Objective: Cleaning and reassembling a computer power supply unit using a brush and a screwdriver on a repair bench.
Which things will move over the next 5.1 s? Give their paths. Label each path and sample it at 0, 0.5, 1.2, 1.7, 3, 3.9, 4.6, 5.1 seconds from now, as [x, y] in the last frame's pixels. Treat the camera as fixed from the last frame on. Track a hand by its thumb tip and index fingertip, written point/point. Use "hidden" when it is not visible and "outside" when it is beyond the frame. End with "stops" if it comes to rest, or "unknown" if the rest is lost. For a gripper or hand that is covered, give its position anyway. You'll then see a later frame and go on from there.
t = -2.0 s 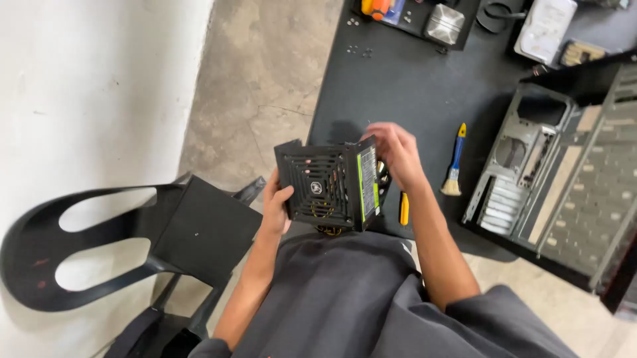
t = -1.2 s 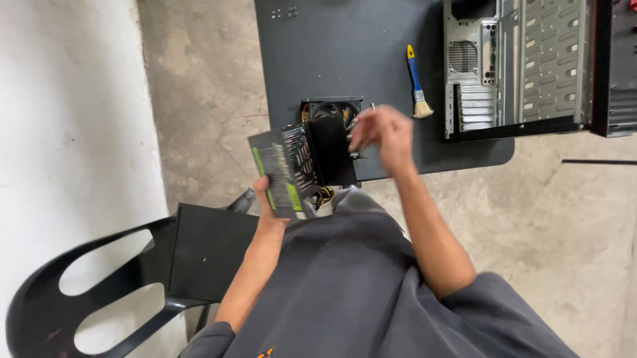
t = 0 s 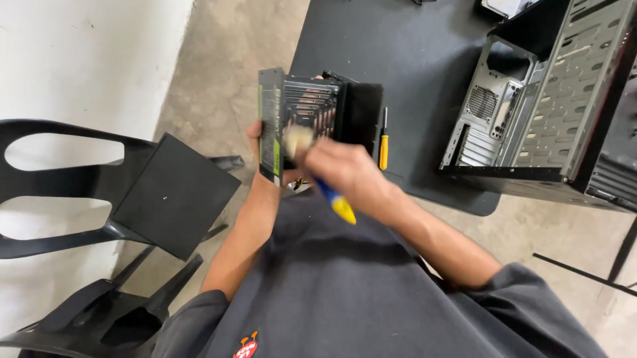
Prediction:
black power supply cover with grille and green label: [311, 119] [307, 130] [311, 128] [294, 123] [336, 45] [347, 16] [349, 1] outside
blue and yellow paintbrush: [321, 181] [355, 152] [303, 182] [347, 152] [390, 20] outside outside [414, 97]
left hand: [255, 123]/[289, 110] [268, 130]/[303, 113] [261, 131]/[306, 118] [241, 124]/[297, 84] [320, 27]/outside outside outside [316, 80]/[310, 60]
right hand: [302, 176]/[304, 174] [350, 131]/[346, 136] [278, 199]/[281, 190] [304, 154]/[303, 148] [358, 42]/outside [366, 14]/outside outside [410, 90]/[397, 95]

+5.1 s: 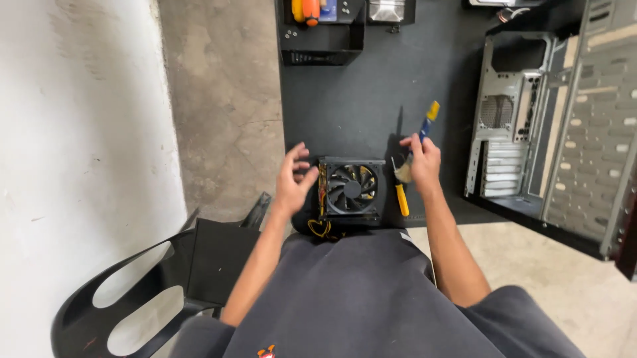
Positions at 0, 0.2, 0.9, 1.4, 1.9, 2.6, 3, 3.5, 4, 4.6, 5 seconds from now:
blue and yellow paintbrush: [421, 137] [433, 173] [392, 188] [407, 201] [375, 274] [401, 240] [319, 265] [327, 214] [301, 264] [316, 234] [325, 223]
black cooling fan: [352, 189] [353, 190] [349, 189] [336, 190] [325, 183] [308, 180] [293, 156] [291, 188] [279, 190] [292, 187] [292, 187]
left hand: [317, 170]/[303, 147] [342, 207]/[318, 173] [324, 190]/[323, 185] [316, 186]/[317, 168] [307, 182]/[309, 173] [297, 185]/[318, 186] [301, 178]/[312, 169] [299, 197]/[307, 196] [280, 212]/[297, 203] [295, 195]/[302, 202] [298, 193]/[307, 200]
right hand: [414, 135]/[402, 140] [425, 165]/[420, 164] [378, 193]/[375, 193] [396, 203]/[389, 188] [358, 281]/[358, 277] [389, 237]/[383, 236] [319, 268]/[307, 263] [318, 210]/[311, 213] [290, 268]/[286, 275] [302, 235]/[294, 238] [310, 220]/[301, 222]

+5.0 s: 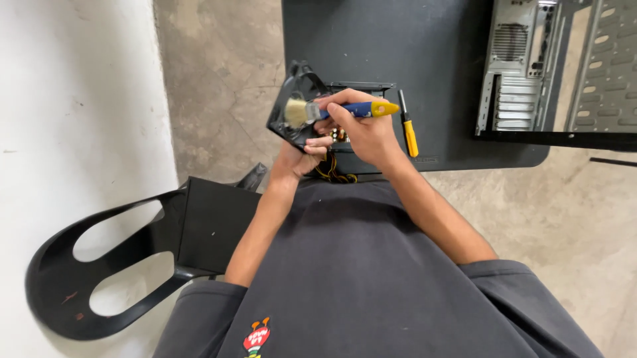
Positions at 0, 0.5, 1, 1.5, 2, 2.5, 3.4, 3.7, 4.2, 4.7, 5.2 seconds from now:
blue and yellow paintbrush: [341, 110] [348, 102] [339, 111] [348, 112] [359, 106] [375, 109] [376, 95] [383, 87] [414, 85] [392, 98] [412, 86]
black cooling fan: [300, 104] [307, 104] [307, 96] [306, 96] [304, 99] [304, 99] [298, 99] [303, 101] [299, 101] [286, 104] [306, 122]
power supply base with circuit board and wires: [358, 92] [358, 92] [358, 92] [358, 92] [358, 92] [358, 92] [358, 92] [358, 92] [358, 92] [358, 117] [378, 118]
left hand: [305, 115]/[315, 123] [311, 109]/[322, 113] [314, 110]/[322, 116] [309, 109]/[315, 114] [313, 113]/[317, 119] [306, 111]/[317, 119] [302, 111]/[317, 121] [313, 119]/[319, 128] [286, 107]/[324, 114] [246, 105]/[302, 95] [295, 132]/[281, 117]
right hand: [325, 107]/[314, 110] [332, 97]/[325, 98] [327, 111]/[322, 117] [333, 109]/[333, 119] [345, 103]/[343, 103] [366, 97]/[360, 107] [372, 84]/[377, 101] [366, 78]/[366, 88] [401, 73]/[398, 87] [381, 100]/[381, 75] [411, 84]/[403, 70]

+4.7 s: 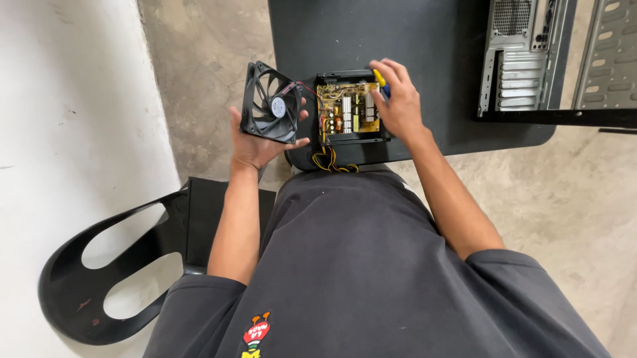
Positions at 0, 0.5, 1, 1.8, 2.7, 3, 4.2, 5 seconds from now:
blue and yellow paintbrush: [384, 87] [405, 73] [434, 87] [428, 73] stops
black cooling fan: [274, 103] [299, 117] [309, 126] [339, 110] [310, 147] stops
yellow-handled screwdriver: [404, 107] [404, 107] [404, 107] [456, 79] [343, 81] hidden hidden hidden
power supply base with circuit board and wires: [350, 109] [372, 111] stops
left hand: [232, 107]/[290, 92] [287, 129]/[272, 114] [296, 141]/[273, 115] [342, 115]/[331, 88] [328, 103]/[330, 83] [334, 103]/[343, 86] [341, 99]/[343, 86] [328, 99]/[341, 90]
right hand: [373, 91]/[371, 65] [404, 72]/[394, 58] [420, 105]/[433, 76] [440, 97]/[443, 90] [346, 78]/[361, 77] [346, 79]/[359, 79] [343, 82]/[365, 89] [358, 79]/[364, 89]

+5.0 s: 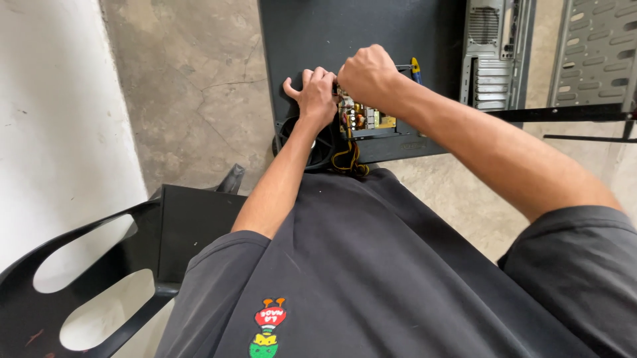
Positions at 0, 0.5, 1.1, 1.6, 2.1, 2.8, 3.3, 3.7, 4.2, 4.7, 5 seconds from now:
left hand: [320, 100]/[334, 91] [325, 96]/[336, 92] [329, 96]/[333, 93] [325, 94]/[338, 89] [331, 91]/[335, 90] [333, 91]/[338, 91] [329, 87]/[335, 88] [337, 88]/[337, 95] [349, 85]/[338, 85] [326, 85]/[332, 78] [328, 89]/[335, 86]
right hand: [355, 78]/[361, 88] [347, 78]/[342, 79] [348, 78]/[330, 72] [347, 78]/[350, 78] [362, 73]/[369, 84] [341, 99]/[346, 71] [354, 79]/[346, 84] [337, 88]/[356, 76] [341, 100]/[339, 64] [361, 76]/[359, 78] [358, 80]/[356, 80]

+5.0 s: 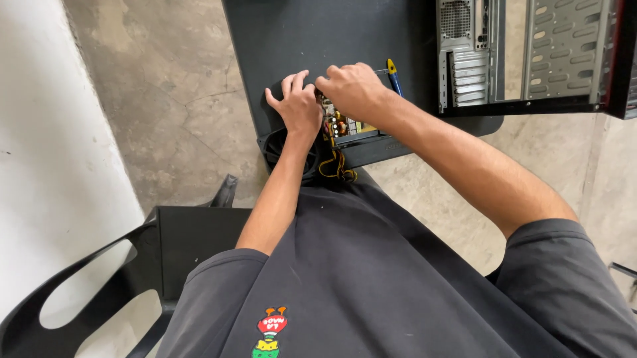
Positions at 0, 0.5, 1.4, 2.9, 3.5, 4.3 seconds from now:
yellow-handled screwdriver: hidden [345, 82] [418, 106] [413, 71] [402, 72] [387, 80]
left hand: [307, 100]/[313, 97] [315, 99]/[313, 100] outside [376, 104]/[379, 80] [374, 103]/[372, 85] [387, 105]/[369, 95]
right hand: [334, 91]/[333, 91] [346, 83]/[345, 77] [432, 102]/[428, 102] [410, 68]/[414, 66] [396, 76]/[402, 69] [384, 80]/[407, 87]

